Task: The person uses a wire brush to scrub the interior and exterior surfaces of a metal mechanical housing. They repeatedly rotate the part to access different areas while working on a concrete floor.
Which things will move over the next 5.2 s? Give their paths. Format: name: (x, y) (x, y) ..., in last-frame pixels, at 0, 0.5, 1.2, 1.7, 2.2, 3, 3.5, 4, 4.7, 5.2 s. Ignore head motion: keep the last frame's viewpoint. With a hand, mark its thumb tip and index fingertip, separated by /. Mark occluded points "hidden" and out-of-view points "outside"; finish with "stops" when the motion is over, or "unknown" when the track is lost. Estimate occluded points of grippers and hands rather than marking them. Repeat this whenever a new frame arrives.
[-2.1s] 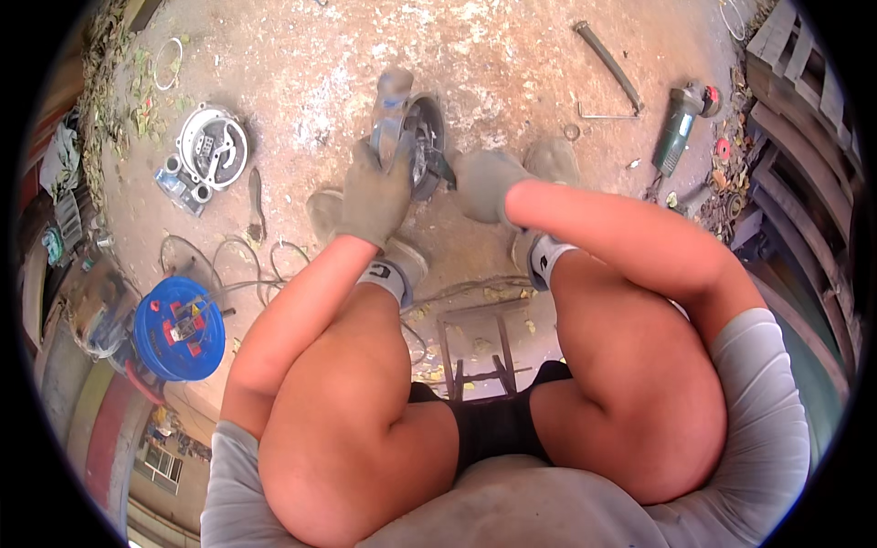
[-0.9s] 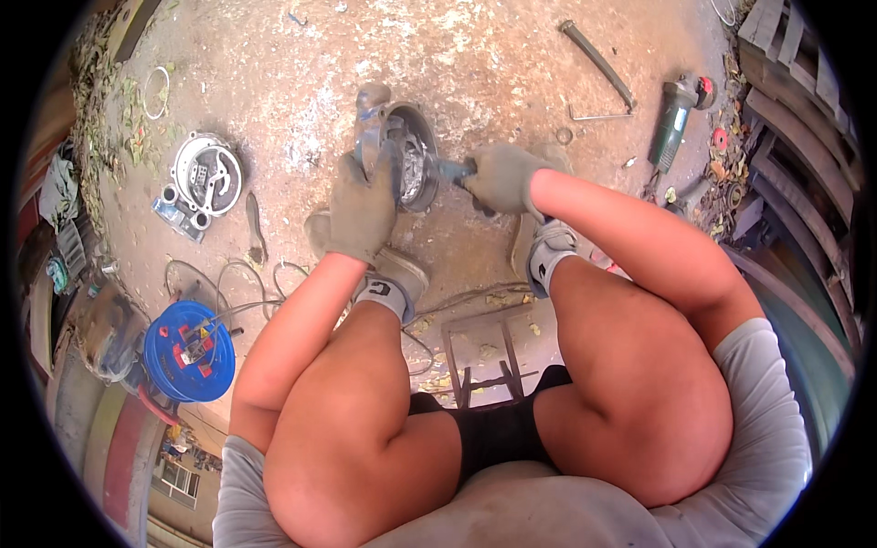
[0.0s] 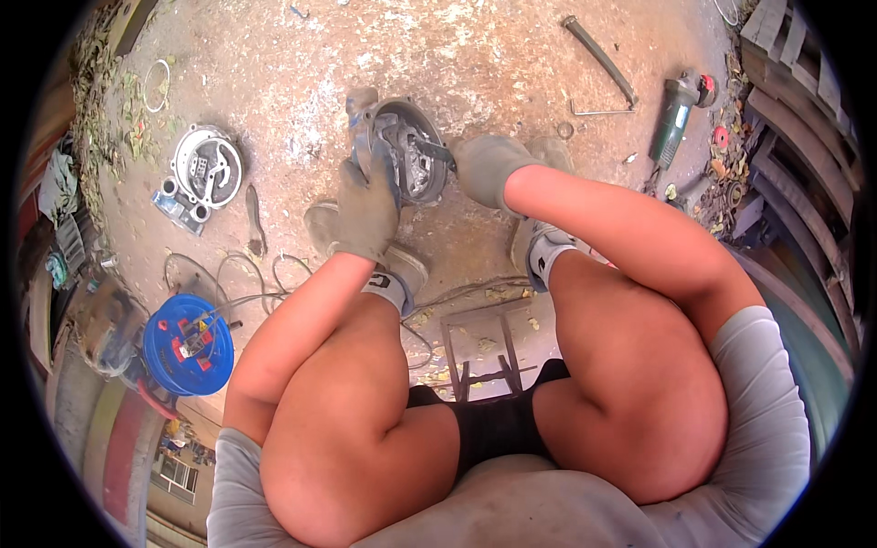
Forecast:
round metal pump housing with blue paint: (400, 148) (401, 150) (402, 153) (402, 159) (403, 158) (396, 149) (350, 130) (349, 77) (380, 101) (372, 178)
flat metal scraper with black handle: (444, 155) (440, 200) (442, 212) (444, 184) (444, 168) (432, 189) (513, 145) (508, 148) (503, 137) (487, 161)
left hand: (379, 174)/(372, 146) (390, 166)/(381, 152) (409, 178)/(373, 172) (397, 192)/(384, 177) (409, 181)/(373, 174) (393, 168)/(365, 164) (330, 140)/(323, 144) (331, 104)/(321, 70) (355, 123)/(355, 82) (367, 197)/(368, 192)
right hand: (475, 172)/(471, 171) (460, 224)/(462, 221) (423, 206)/(434, 221) (470, 215)/(471, 212) (459, 179)/(469, 181) (434, 196)/(450, 205) (510, 143)/(514, 159) (510, 150)/(513, 165) (506, 142)/(506, 156) (501, 176)/(483, 169)

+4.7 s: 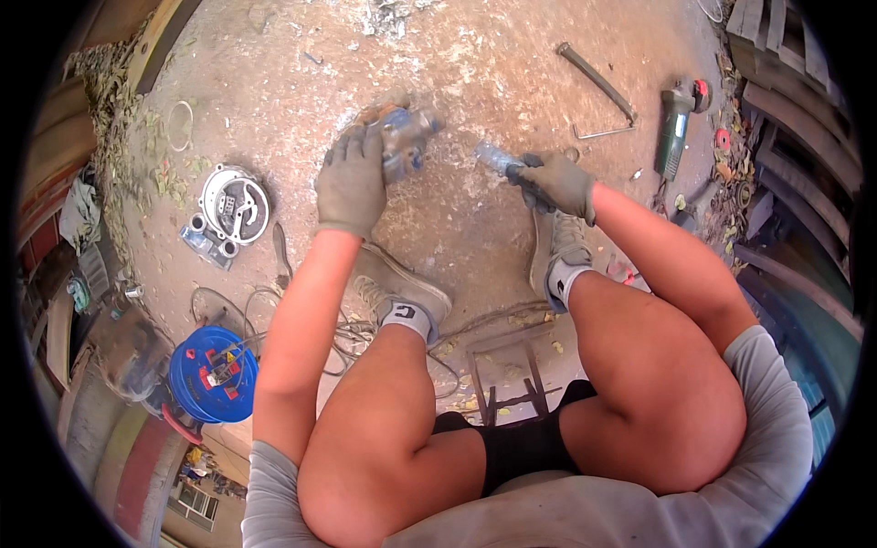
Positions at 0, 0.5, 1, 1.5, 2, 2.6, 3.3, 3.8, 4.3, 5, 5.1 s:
round metal pump housing with blue paint: (395, 142) (393, 215) (410, 213) (417, 215) (418, 216) (420, 216) (422, 209) stops
flat metal scraper with black handle: (511, 169) (498, 192) (466, 208) (473, 220) (483, 223) (472, 228) (466, 213) (467, 213) (464, 199) (456, 184) (453, 186)
left hand: (374, 164)/(370, 126) (389, 234)/(389, 228) (394, 233)/(397, 236) (420, 230)/(406, 235) (421, 231)/(404, 232) (418, 231)/(406, 229) (428, 230)/(414, 224) (425, 234)/(411, 224) (414, 224)/(409, 218) stops
right hand: (515, 173)/(516, 186) (512, 206)/(495, 200) (479, 217)/(483, 204) (480, 251)/(490, 248) (477, 235)/(489, 219) (470, 244)/(486, 236) (468, 227)/(481, 217) (467, 226)/(478, 214) (464, 208)/(471, 200) (480, 197)/(480, 188) (479, 198)/(478, 189)

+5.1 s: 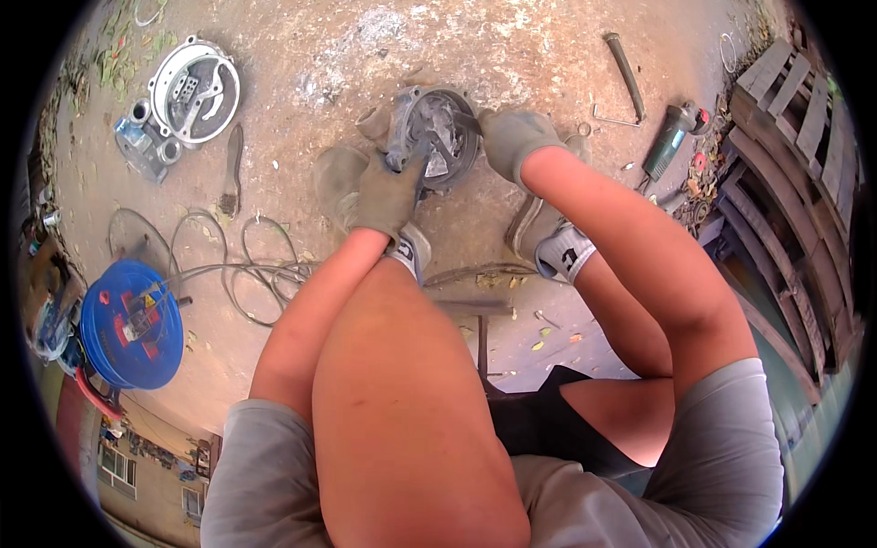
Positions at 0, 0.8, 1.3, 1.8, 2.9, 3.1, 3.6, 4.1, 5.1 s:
flat metal scraper with black handle: (471, 123) (465, 142) (467, 156) (453, 155) (457, 146) (460, 146) (456, 130) (446, 139) (457, 127)
right hand: (500, 143)/(494, 134) (488, 160)/(491, 157) (496, 182)/(493, 176) (482, 162)/(482, 159) (481, 164)/(478, 162) (479, 156)/(479, 154) (478, 136)/(477, 136) (475, 150)/(473, 149) (481, 133)/(481, 129)

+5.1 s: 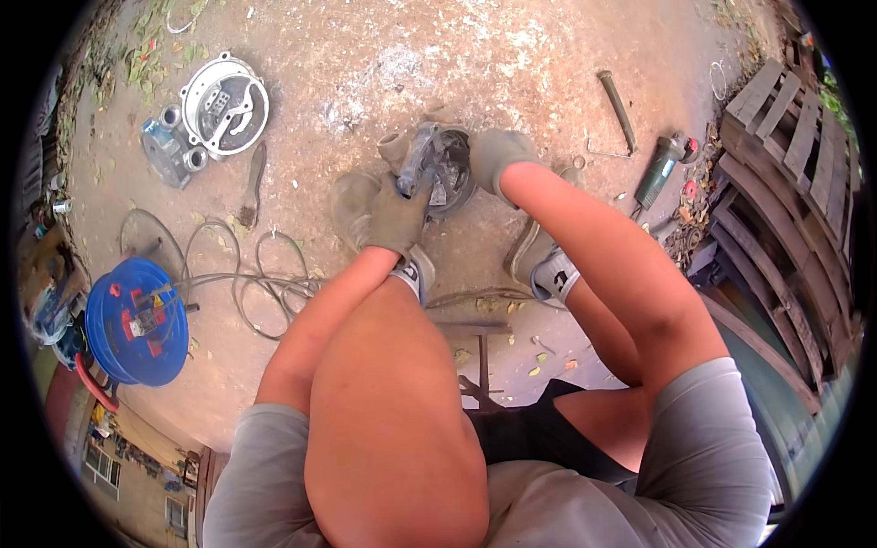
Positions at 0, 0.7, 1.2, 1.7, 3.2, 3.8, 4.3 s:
round metal pump housing with blue paint: (433, 164) (435, 167) (436, 165) (436, 167) (433, 171) (416, 169) (413, 172)
flat metal scraper with black handle: (465, 159) (457, 170) (460, 154) (458, 145) (450, 138) (425, 138) (428, 136)
left hand: (432, 184)/(405, 180) (431, 184)/(403, 181) (431, 181)/(408, 181) (431, 181)/(408, 181) (419, 180)/(400, 178) (395, 186)/(378, 169) (391, 199)/(379, 178)
right hand: (485, 166)/(486, 162) (478, 174)/(477, 174) (481, 166)/(475, 163) (479, 158)/(480, 159) (466, 141)/(443, 133) (443, 143)/(436, 140) (451, 134)/(431, 130)

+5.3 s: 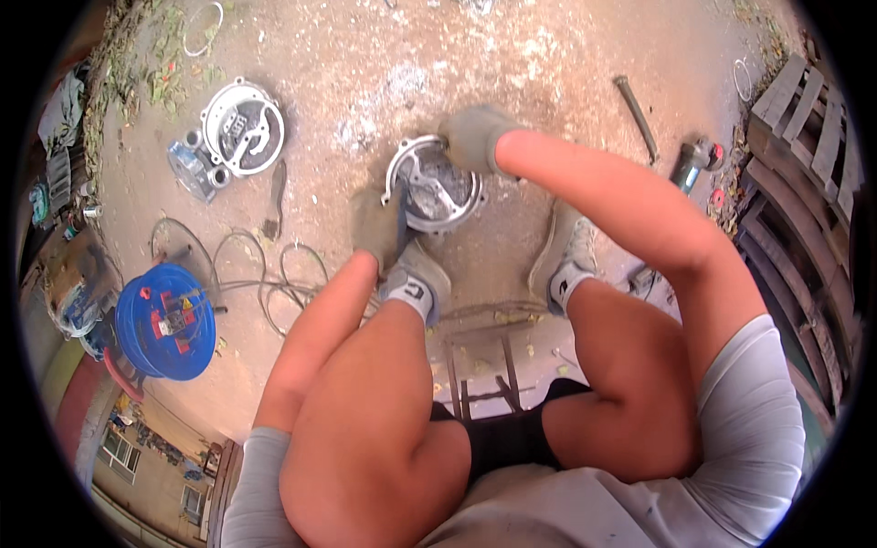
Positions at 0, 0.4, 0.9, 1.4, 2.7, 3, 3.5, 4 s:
flat metal scraper with black handle: (444, 153) (445, 158) (445, 165) (430, 161) (449, 163) (459, 182) (458, 194) (442, 176)
right hand: (447, 147)/(433, 143) (446, 161)/(444, 158) (465, 164)/(456, 167) (445, 150)/(446, 150) (457, 171)/(462, 173) (485, 192)/(479, 186) (480, 197)/(472, 195) (470, 180)/(463, 176)

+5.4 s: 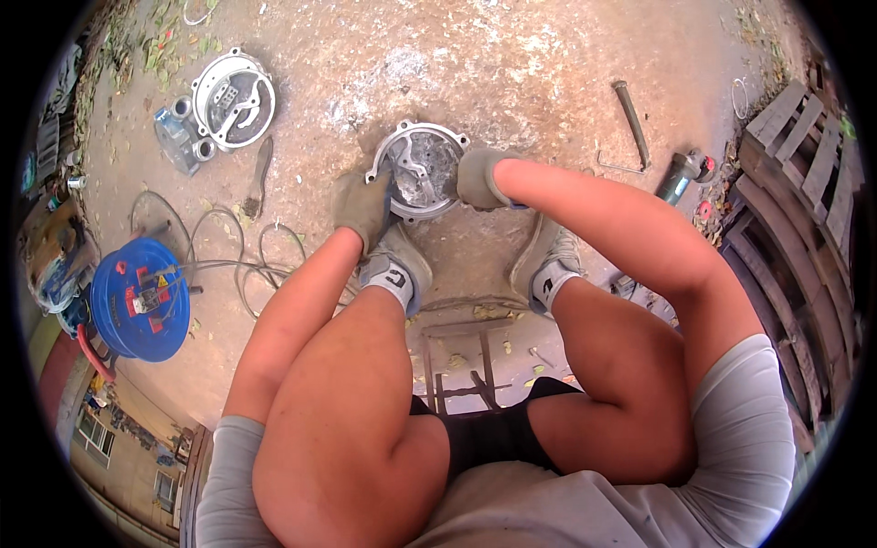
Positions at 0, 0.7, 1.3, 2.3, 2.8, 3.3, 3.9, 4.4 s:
round metal pump housing with blue paint: (418, 170) (427, 166) (437, 160) (435, 163) (423, 166) (350, 137) (396, 9) (417, 63)
flat metal scraper with black handle: (458, 184) (464, 197) (452, 184) (453, 170) (490, 181) (575, 162) (569, 158) (544, 161)
left hand: (390, 180)/(388, 177) (398, 163)/(394, 186) (403, 164)/(401, 179) (404, 165)/(405, 177) (408, 175)/(405, 177) (313, 126)/(299, 111) (388, 18)/outside (409, 85)/(421, 64)
right hand: (480, 203)/(478, 198) (462, 215)/(473, 228) (450, 181)/(443, 207) (454, 194)/(458, 188) (495, 196)/(515, 191) (572, 158)/(562, 176) (574, 160)/(562, 178) (552, 164)/(545, 179)

